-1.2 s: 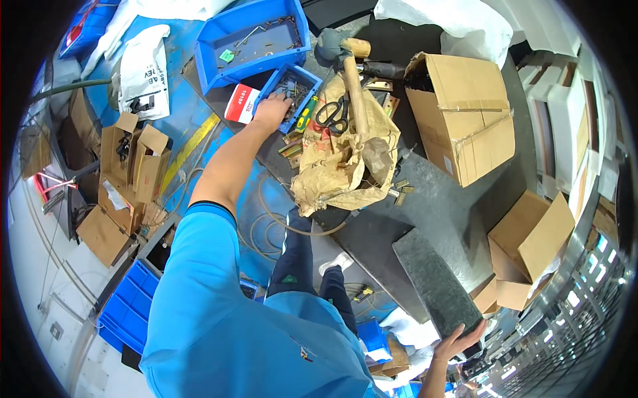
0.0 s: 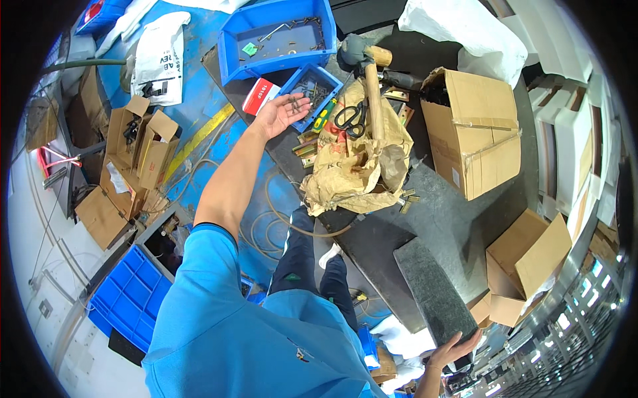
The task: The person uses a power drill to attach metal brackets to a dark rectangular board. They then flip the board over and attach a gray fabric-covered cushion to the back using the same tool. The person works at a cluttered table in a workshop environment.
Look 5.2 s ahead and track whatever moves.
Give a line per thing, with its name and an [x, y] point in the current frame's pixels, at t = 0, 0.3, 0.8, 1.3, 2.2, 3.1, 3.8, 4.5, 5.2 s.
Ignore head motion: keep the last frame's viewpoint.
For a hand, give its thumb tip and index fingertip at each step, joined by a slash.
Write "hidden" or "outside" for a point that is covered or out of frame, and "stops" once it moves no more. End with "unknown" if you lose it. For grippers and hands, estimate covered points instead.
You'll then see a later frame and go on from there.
left hand: [288, 93]/[302, 96] [290, 95]/[299, 99] [286, 93]/[299, 92] [279, 93]/[303, 85] [295, 97]/[305, 92] [308, 90]/[320, 78] [311, 94]/[321, 77] [289, 108]/[294, 99] [205, 134]/[213, 132]

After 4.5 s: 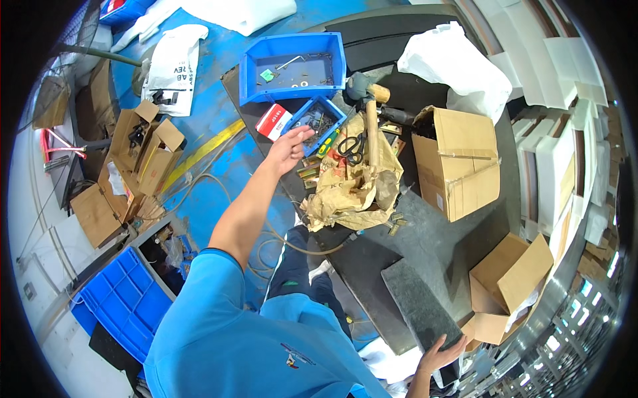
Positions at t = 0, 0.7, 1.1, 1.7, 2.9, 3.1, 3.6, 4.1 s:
black pneumatic drill with air hose: hidden hidden [385, 202] [365, 274] [334, 386] [311, 378] [335, 384] [396, 389]
left hand: [298, 133]/[303, 126] [220, 147]/[229, 146] [228, 253]/[229, 254] [275, 281]/[272, 282] [361, 341]/[360, 341] [373, 351]/[373, 353] [437, 379]/[434, 375] [422, 366]/[436, 350]
right hand: [447, 336]/[467, 336] [410, 302]/[418, 292] [379, 206]/[379, 215] [349, 288]/[355, 272] [324, 389]/[329, 389] [303, 377]/[308, 376] [327, 383]/[332, 385] [393, 390]/[393, 387]

